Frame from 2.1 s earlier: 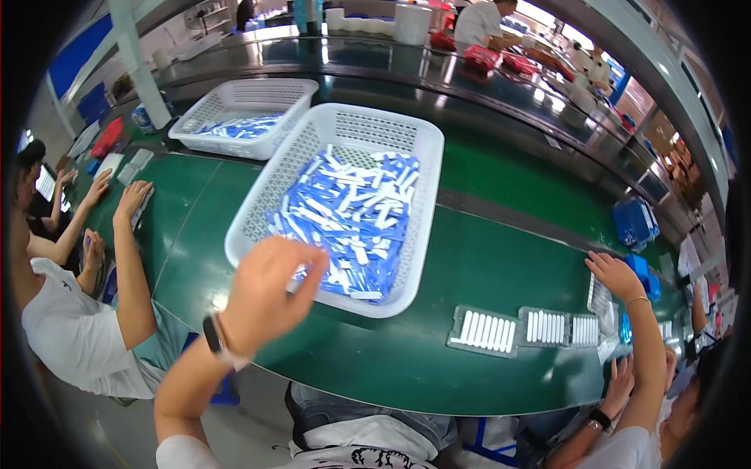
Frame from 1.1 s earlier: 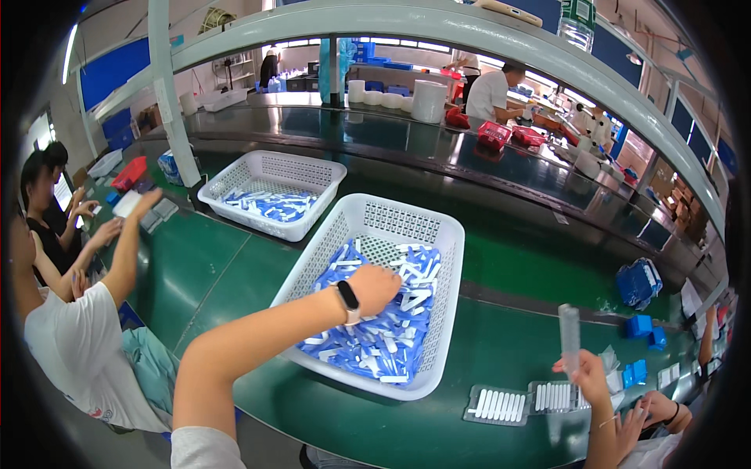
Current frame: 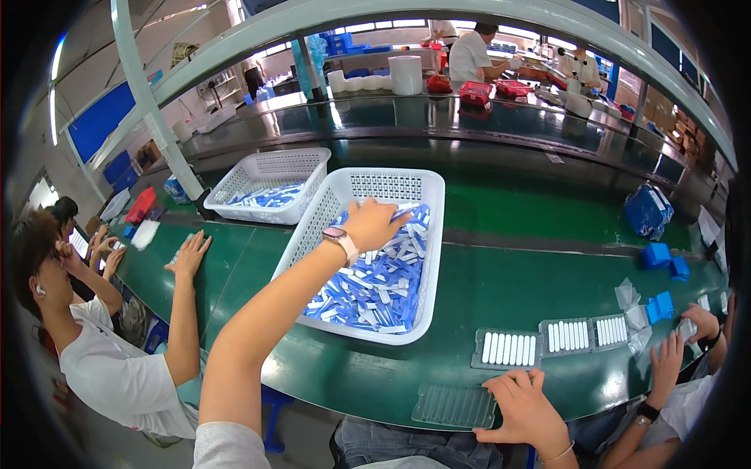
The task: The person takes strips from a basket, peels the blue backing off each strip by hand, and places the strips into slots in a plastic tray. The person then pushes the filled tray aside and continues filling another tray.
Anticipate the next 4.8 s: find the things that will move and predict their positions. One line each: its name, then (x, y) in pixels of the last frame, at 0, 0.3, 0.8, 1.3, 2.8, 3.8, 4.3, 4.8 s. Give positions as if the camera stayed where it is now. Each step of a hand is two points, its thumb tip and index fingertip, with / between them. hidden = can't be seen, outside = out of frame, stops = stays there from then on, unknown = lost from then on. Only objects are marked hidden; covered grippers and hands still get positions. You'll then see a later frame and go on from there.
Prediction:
bunch of blue and white strips: (401, 213) (379, 198) (370, 227) (450, 380) (396, 393) (402, 399) (419, 411) (419, 416)
white strip with blue backing: hidden hidden hidden hidden (498, 391) (467, 411) (472, 405) (472, 405)
left hand: (405, 217)/(393, 220) (388, 203)/(382, 192) (381, 220)/(374, 222) (472, 382)/(458, 404) (414, 395)/(422, 393) (425, 403)/(423, 404) (438, 414)/(441, 428) (438, 416)/(440, 420)
right hand: (474, 437)/(490, 391) (477, 426)/(490, 383) (472, 425)/(482, 382) (478, 373)/(479, 357) (497, 390)/(494, 385) (475, 404)/(476, 394) (455, 419)/(456, 404) (471, 408)/(471, 404)

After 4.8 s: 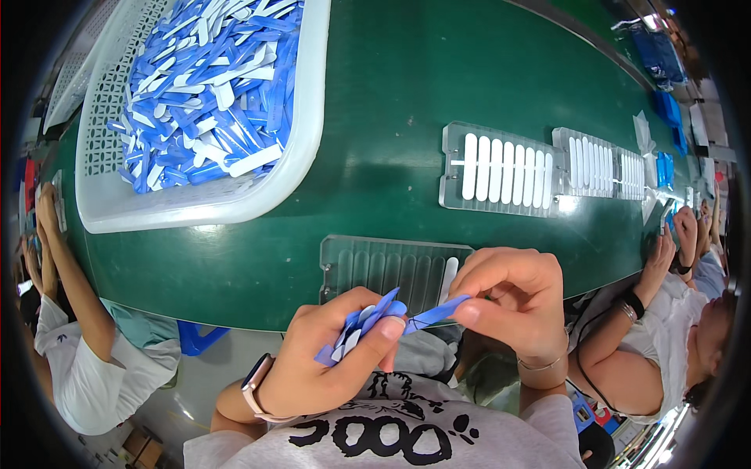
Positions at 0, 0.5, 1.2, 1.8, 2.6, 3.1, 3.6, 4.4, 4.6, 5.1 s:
bunch of blue and white strips: (361, 327) (346, 299) (281, 300) (330, 286) (211, 265) (222, 282) (337, 317) (343, 319) (341, 317) (304, 291)
white strip with blue backing: (438, 313) (608, 226) hidden hidden hidden hidden hidden hidden hidden hidden
white strip with blue backing: hidden hidden hidden hidden (447, 271) (434, 284) (437, 263) stops
white strip with blue backing: hidden hidden hidden hidden (240, 242) (245, 250) (371, 321) (420, 310) (417, 308) (415, 279)
left hand: (394, 326)/(399, 324) (387, 297)/(403, 302) (326, 307)/(349, 322) (394, 297)/(378, 282) (225, 256)/(213, 226) (225, 272)/(222, 256) (358, 330)/(352, 338) (381, 308)/(369, 307) (380, 306)/(366, 308) (329, 291)/(354, 281)
right hand: (455, 309)/(454, 303) (608, 249)/(652, 230) unknown

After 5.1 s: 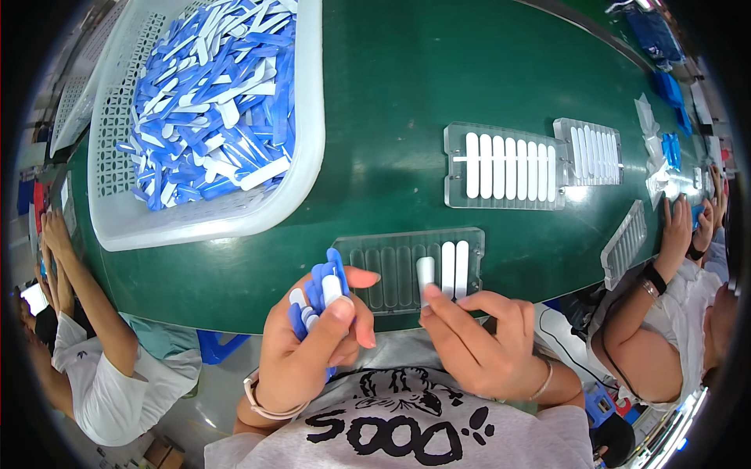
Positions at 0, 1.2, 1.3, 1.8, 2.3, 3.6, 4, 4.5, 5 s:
bunch of blue and white strips: (319, 299) (364, 337) (356, 322) (324, 315) (372, 322) (343, 312) (365, 362) (369, 372) (360, 355)
left hand: (343, 298)/(367, 287) (402, 346)/(409, 338) (392, 330)/(395, 333) (334, 317)/(364, 312) (377, 333)/(400, 326) (342, 324)/(376, 330) (370, 356)/(402, 387) (377, 370)/(403, 408) (369, 353)/(388, 365)
right hand: (441, 324)/(438, 310) (431, 344)/(418, 335) (447, 318)/(444, 306) (432, 270)/(450, 229) (416, 327)/(419, 309) (425, 266)/(409, 252) (391, 352)/(378, 344) (412, 353)/(396, 364) (426, 352)/(423, 356)

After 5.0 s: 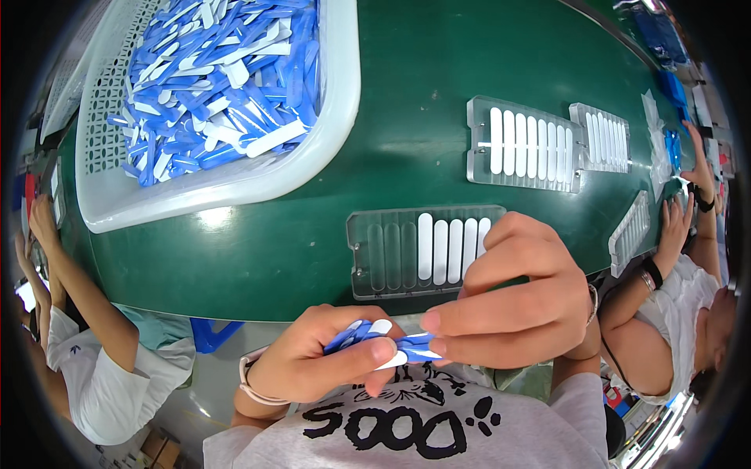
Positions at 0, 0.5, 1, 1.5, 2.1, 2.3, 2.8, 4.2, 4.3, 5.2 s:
bunch of blue and white strips: (375, 342) (329, 308) (342, 325) (315, 314) (344, 320) (343, 343) (294, 318) (335, 324) (335, 329) (280, 342)
clear slotted plastic tray: (425, 251) (425, 251) (425, 251) (425, 251) (425, 251) (425, 251) (425, 251) (425, 251) (425, 251) (408, 214)
left hand: (387, 340)/(405, 352) (346, 305)/(371, 313) (355, 321)/(385, 328) (315, 306)/(355, 306) (354, 315)/(384, 323) (352, 332)/(387, 352) (306, 320)/(325, 309) (331, 319)/(369, 267) (325, 316)/(369, 259) (302, 325)/(311, 281)
right hand: (448, 337)/(449, 341) (435, 252)/(446, 241) (423, 324)/(398, 326) (400, 250)/(403, 229) (395, 274)/(378, 251) (410, 334)/(389, 332) (412, 311)/(431, 295) outside (484, 427)/(448, 357) (421, 251)/(413, 166)

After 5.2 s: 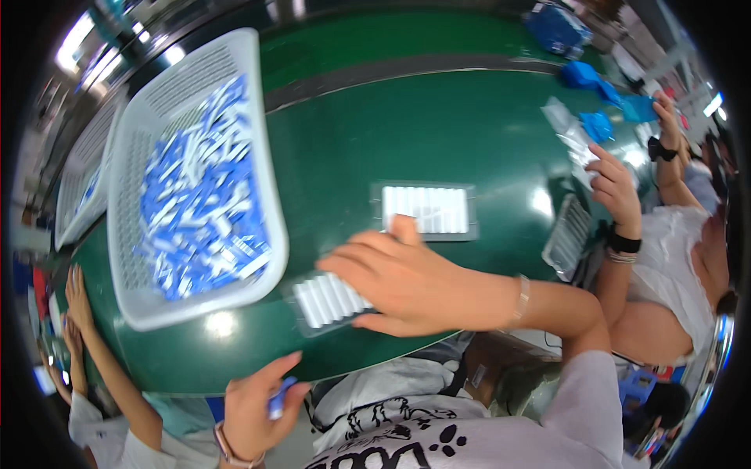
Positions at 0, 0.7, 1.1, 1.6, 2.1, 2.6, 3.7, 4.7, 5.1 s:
bunch of blue and white strips: (279, 397) (309, 351) (311, 279) (398, 225) (339, 335) (356, 351) (410, 344) (386, 359) (373, 361)
clear slotted plastic tray: (346, 297) (373, 203) (373, 204) (450, 156) stops
clear tray of white strips: (425, 211) (452, 178) (477, 200) (526, 126) (526, 126) (526, 126) (526, 126) (526, 126) hidden
clear slotted plastic tray: (567, 236) (567, 236) (567, 236) (566, 234) (427, 278) (401, 283) stops
white strip with blue backing: hidden hidden hidden hidden (386, 319) (405, 317) (438, 267) stops
left hand: (295, 387)/(291, 352) (335, 359)/(328, 317) (332, 278)/(317, 239) (421, 234)/(421, 206) (369, 328)/(369, 322) (396, 336)/(380, 327) (424, 346)/(436, 323) (396, 364)/(420, 349) (386, 374)/(407, 355)
right hand: (365, 320)/(334, 266) (439, 215)/(448, 122) (505, 218)/(455, 167) (569, 239)/(575, 197) (426, 288)/(468, 233) (429, 306)/(412, 289) (450, 303)/(443, 284) (450, 245)/(449, 234) (444, 255)/(449, 253)

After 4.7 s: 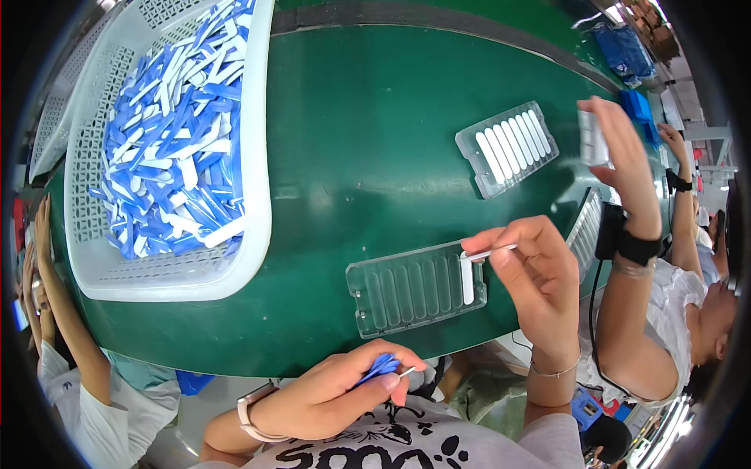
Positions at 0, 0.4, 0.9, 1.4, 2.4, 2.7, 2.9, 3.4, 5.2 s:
bunch of blue and white strips: (380, 371) (364, 368) (358, 362) (366, 371) (328, 352) (337, 369) (352, 374) (348, 363) (303, 343)
left hand: (392, 379)/(422, 365) (377, 386)/(403, 367) (388, 373)/(404, 328) (410, 388)/(410, 331) (351, 352)/(366, 324) (336, 347)/(375, 325) (321, 314)/(390, 320) (382, 365)/(391, 360) (327, 341)/(353, 326)
right hand: (490, 255)/(492, 242) (482, 266)/(487, 264) (448, 324)/(450, 289) (428, 376)/(421, 368) (471, 316)/(480, 273) (466, 340)/(464, 295) (455, 347)/(467, 294) (420, 345)/(420, 339) (430, 284)/(442, 266)

